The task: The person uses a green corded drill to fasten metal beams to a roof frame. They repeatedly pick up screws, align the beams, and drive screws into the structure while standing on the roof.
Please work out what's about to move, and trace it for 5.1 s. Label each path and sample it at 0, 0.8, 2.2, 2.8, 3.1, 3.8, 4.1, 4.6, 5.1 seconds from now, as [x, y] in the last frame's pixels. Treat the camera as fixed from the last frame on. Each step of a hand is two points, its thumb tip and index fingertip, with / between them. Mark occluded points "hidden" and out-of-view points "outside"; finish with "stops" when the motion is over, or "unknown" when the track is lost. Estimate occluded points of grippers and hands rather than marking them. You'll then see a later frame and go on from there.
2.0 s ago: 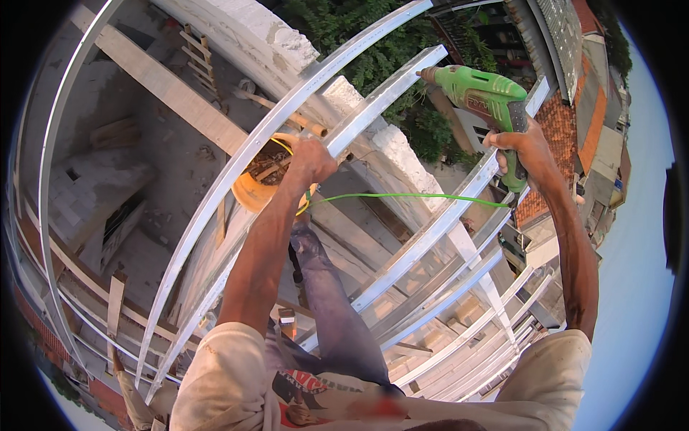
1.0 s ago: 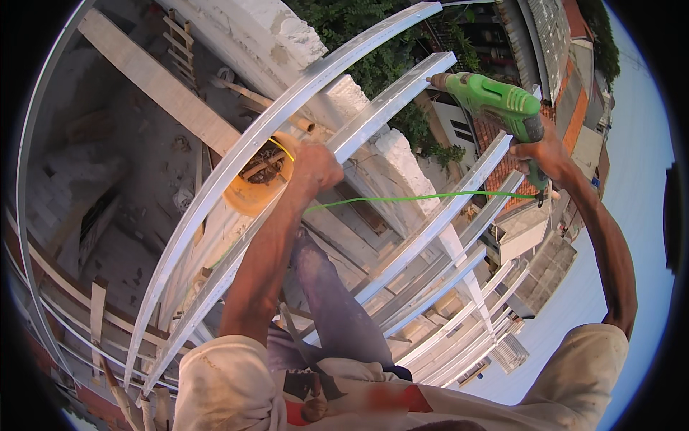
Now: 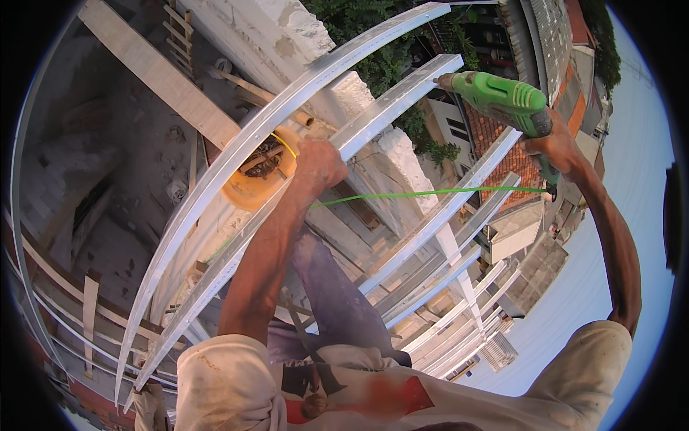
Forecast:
green corded drill: [504, 101] [500, 95] [375, 300] [354, 294] [350, 292] [349, 287] [348, 283] [335, 300] [342, 298]
long silver metal beam: [348, 140] [346, 139] [189, 317] [187, 305] [191, 299] [181, 301] [175, 306] [209, 258] [230, 256]
left hand: [334, 163]/[325, 158] [334, 163]/[325, 156] [252, 264]/[221, 243] [236, 266]/[224, 253] [241, 261]/[231, 246] [218, 253]/[220, 238] [214, 257]/[213, 240] [220, 270]/[193, 250] [220, 282]/[209, 260]
right hand: [525, 148]/[522, 123] [522, 142]/[515, 112] [393, 329]/[384, 315] [363, 308]/[358, 295] [345, 294]/[341, 280] [353, 299]/[349, 286] [366, 307]/[362, 295] [352, 335]/[347, 315] [357, 332]/[351, 309]

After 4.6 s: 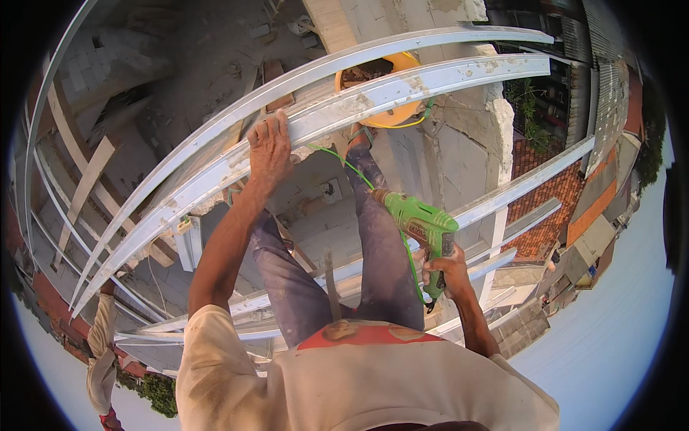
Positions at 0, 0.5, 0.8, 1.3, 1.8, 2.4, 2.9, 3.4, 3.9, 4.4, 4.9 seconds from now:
green corded drill: [422, 221] [428, 221] [426, 220] [427, 212] [432, 217] [438, 233] [462, 250] [468, 242] [470, 237] [473, 231] [506, 225]
long silver metal beam: [301, 126] [320, 139] [225, 197] [213, 205] [311, 154] [322, 152] [295, 167] stops
left hand: [293, 155]/[282, 115] [286, 168]/[290, 138] [302, 181]/[303, 155] [307, 173]/[308, 161] [297, 175]/[302, 145] [297, 149]/[298, 135] [361, 117]/[364, 134] [382, 120]/[388, 141] [411, 121]/[408, 143] [430, 117]/[433, 138] [464, 128]/[471, 138]
right hand: [429, 265]/[426, 243] [433, 263]/[431, 238] [437, 259]/[431, 245] [442, 247]/[437, 236] [439, 262]/[436, 245] [437, 281]/[440, 252] [455, 311]/[452, 279] [458, 307]/[454, 274] [461, 298]/[465, 267] [460, 283]/[465, 255] [496, 272]/[489, 243]

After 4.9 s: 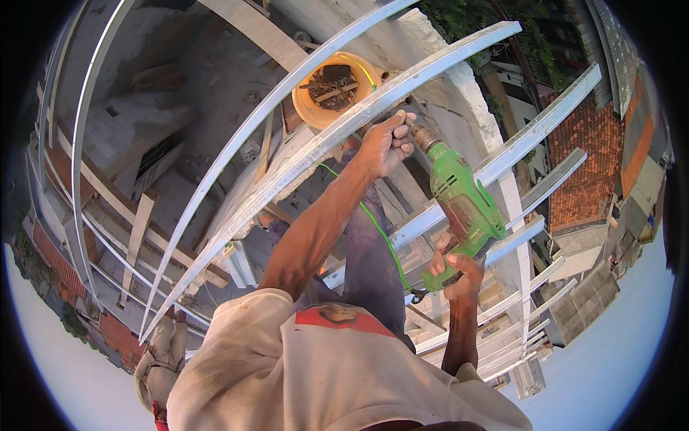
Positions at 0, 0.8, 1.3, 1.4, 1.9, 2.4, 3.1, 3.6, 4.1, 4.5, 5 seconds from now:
green corded drill: [463, 201] [539, 124] [555, 82] [552, 75] [554, 71] [555, 64] [554, 62] [554, 56] [553, 58] [546, 54] [497, 195]
long silver metal beam: [304, 159] [407, 82] [421, 75] [418, 73] [420, 73] [423, 72] [420, 76] [420, 78] [421, 78] [421, 80] [337, 126]
left hand: [399, 110]/[411, 117] [407, 110]/[379, 83] [398, 96]/[388, 89] [397, 96]/[388, 90] [400, 98]/[392, 94] [402, 98]/[393, 94] [401, 101]/[393, 96] [402, 105]/[394, 96] [403, 104]/[394, 96] [404, 103]/[396, 94] [404, 94]/[386, 87]
right hand: [454, 257]/[450, 225] [535, 173]/[532, 150] [560, 119]/[555, 101] [560, 115]/[555, 97] [564, 107]/[559, 97] [568, 104]/[565, 90] [570, 103]/[569, 85] [573, 96]/[570, 78] [572, 97]/[569, 81] [569, 91]/[560, 69] [500, 254]/[494, 222]

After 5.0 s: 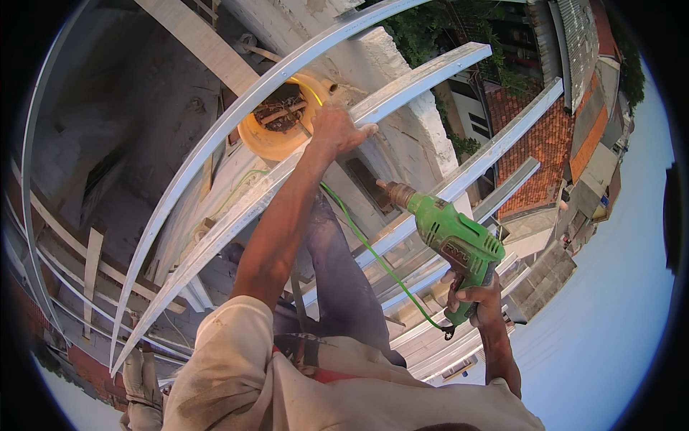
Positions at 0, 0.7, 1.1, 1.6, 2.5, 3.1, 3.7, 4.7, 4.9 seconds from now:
green corded drill: [458, 237] [309, 304] [273, 315] [269, 318] [307, 288] [305, 270] [296, 275] [288, 272] [288, 272]
long silver metal beam: [289, 167] [201, 258] [201, 258] [201, 258] [201, 258] [201, 258] [201, 258] [198, 257] [205, 247]
left hand: [359, 124]/[339, 115] [229, 255]/[240, 249] [217, 268]/[225, 261] [222, 264]/[231, 253] [254, 223]/[263, 221] [267, 200]/[277, 195] [261, 222]/[284, 222] [237, 228]/[213, 218] [234, 232]/[230, 216]
right hand: [462, 295]/[454, 261] [336, 353]/[330, 321] [307, 362]/[299, 330] [299, 361]/[288, 333] [332, 335]/[325, 293] [332, 314]/[324, 268] [317, 306]/[301, 263] [317, 303]/[288, 259] [315, 304]/[291, 261]

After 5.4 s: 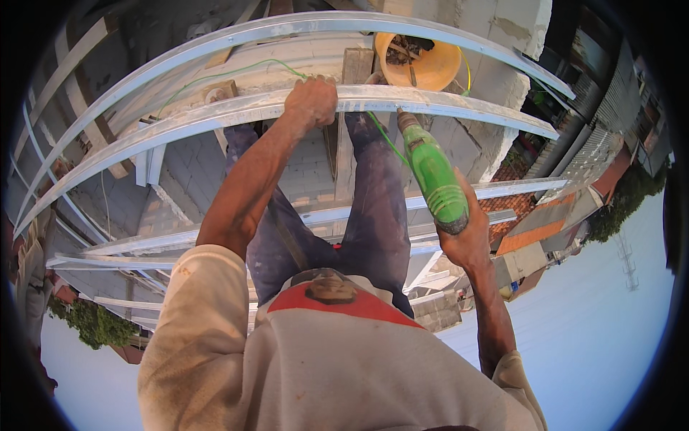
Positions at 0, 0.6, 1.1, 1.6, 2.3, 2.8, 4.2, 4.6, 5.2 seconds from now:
green corded drill: [435, 176] [436, 174] [433, 177] [413, 202] [332, 192] [290, 163] [294, 127] [298, 127] [283, 163]
long silver metal beam: [280, 102] [284, 102] [286, 104] [284, 99] [233, 70] stops
left hand: [320, 108]/[324, 91] [327, 108]/[327, 91] [326, 109]/[327, 93] [330, 108]/[330, 88] [222, 177]/[215, 178] [266, 165]/[267, 169] [263, 177]/[265, 180] [258, 183]/[262, 183] [224, 168]/[228, 165]
right hand: [438, 219]/[455, 172] [446, 217]/[457, 166] [445, 216]/[454, 166] [424, 259]/[432, 206] [354, 232]/[346, 187] [295, 196]/[299, 164] [295, 157]/[300, 128] [302, 161]/[305, 130] [302, 207]/[297, 165]

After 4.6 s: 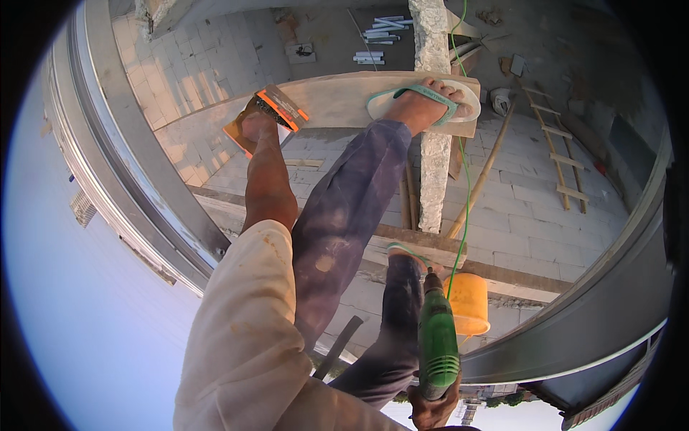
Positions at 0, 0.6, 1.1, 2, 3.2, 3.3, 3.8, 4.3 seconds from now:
green corded drill: [437, 339] [421, 392] outside outside outside outside outside outside
left hand: [260, 112]/[259, 115] [306, 98]/[312, 101] [471, 305]/[462, 303] [482, 365]/[466, 367] [492, 367]/[475, 369] [502, 360]/[485, 364] [535, 299]/[537, 310] [536, 285]/[536, 300]
right hand: [415, 383]/[439, 361] outside/[422, 404] outside outside outside outside outside outside

